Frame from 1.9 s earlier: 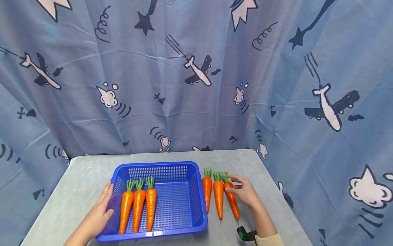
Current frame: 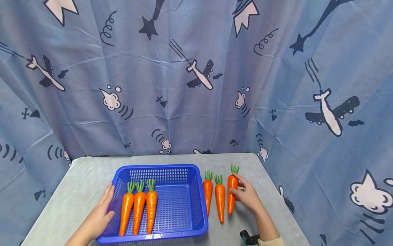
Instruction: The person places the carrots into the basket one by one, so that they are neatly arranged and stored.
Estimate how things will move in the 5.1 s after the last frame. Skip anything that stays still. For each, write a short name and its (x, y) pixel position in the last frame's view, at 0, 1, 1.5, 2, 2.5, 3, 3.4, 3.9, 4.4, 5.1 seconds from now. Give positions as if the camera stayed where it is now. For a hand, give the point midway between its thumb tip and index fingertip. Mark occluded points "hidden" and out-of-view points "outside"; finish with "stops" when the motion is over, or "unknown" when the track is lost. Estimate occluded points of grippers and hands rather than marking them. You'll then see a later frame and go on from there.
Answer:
orange carrot: (232, 189) (222, 181) (214, 181) (203, 181) (194, 180) (186, 178) (178, 177) (166, 186) (162, 195) (163, 204)
right hand: (237, 180) (228, 172) (219, 172) (208, 172) (199, 171) (191, 168) (181, 169) (169, 177) (165, 188) (166, 199)

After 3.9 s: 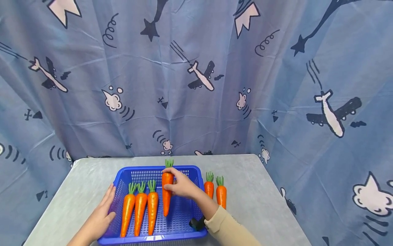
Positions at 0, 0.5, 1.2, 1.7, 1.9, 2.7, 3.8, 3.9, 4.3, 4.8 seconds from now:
orange carrot: (167, 187) (163, 196) (164, 205) stops
right hand: (170, 178) (166, 189) (167, 200) (169, 193) (171, 189) (187, 182) (223, 175) (226, 175) (228, 180) (227, 186)

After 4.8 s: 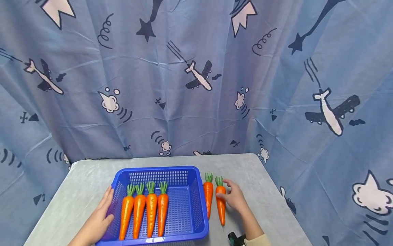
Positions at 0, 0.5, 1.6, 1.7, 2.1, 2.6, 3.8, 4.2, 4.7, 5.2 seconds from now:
orange carrot: (220, 200) (220, 200) (220, 184) (218, 182) (209, 177) (191, 176) (172, 195) (174, 203) stops
right hand: (227, 187) (223, 190) (224, 174) (223, 172) (213, 166) (196, 166) (176, 186) (177, 194) (177, 197) (178, 185)

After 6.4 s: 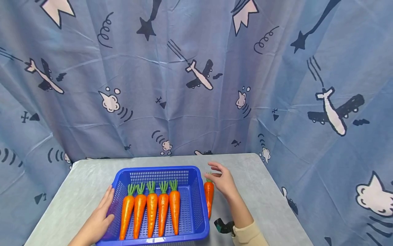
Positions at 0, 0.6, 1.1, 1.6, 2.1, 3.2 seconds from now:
orange carrot: (209, 194) (209, 194) (208, 193) (213, 187) (208, 174) (160, 193)
right hand: (213, 168) (214, 179) (213, 187) (218, 179) (214, 166) (164, 186)

